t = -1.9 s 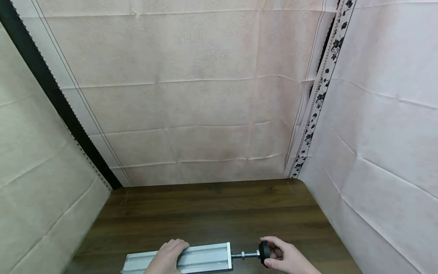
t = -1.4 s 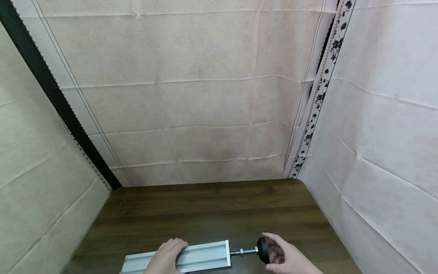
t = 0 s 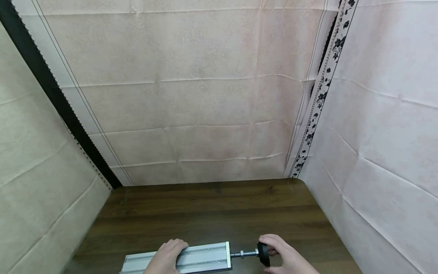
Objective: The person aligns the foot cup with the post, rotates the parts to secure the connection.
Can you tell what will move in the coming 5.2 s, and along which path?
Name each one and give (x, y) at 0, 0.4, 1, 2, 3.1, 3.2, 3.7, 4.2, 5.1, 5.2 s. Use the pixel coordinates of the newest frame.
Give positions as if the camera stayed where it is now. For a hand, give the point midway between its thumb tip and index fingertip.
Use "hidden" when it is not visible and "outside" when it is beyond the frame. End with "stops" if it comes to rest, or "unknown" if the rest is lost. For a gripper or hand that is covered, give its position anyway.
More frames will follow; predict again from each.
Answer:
black foot cup with threaded rod: (259, 253) (258, 253) (259, 253) (260, 253) (257, 246) stops
left hand: (188, 262) (189, 262) (189, 262) (189, 261) (191, 255) stops
right hand: (260, 255) (260, 255) (260, 254) (261, 252) (259, 243) stops

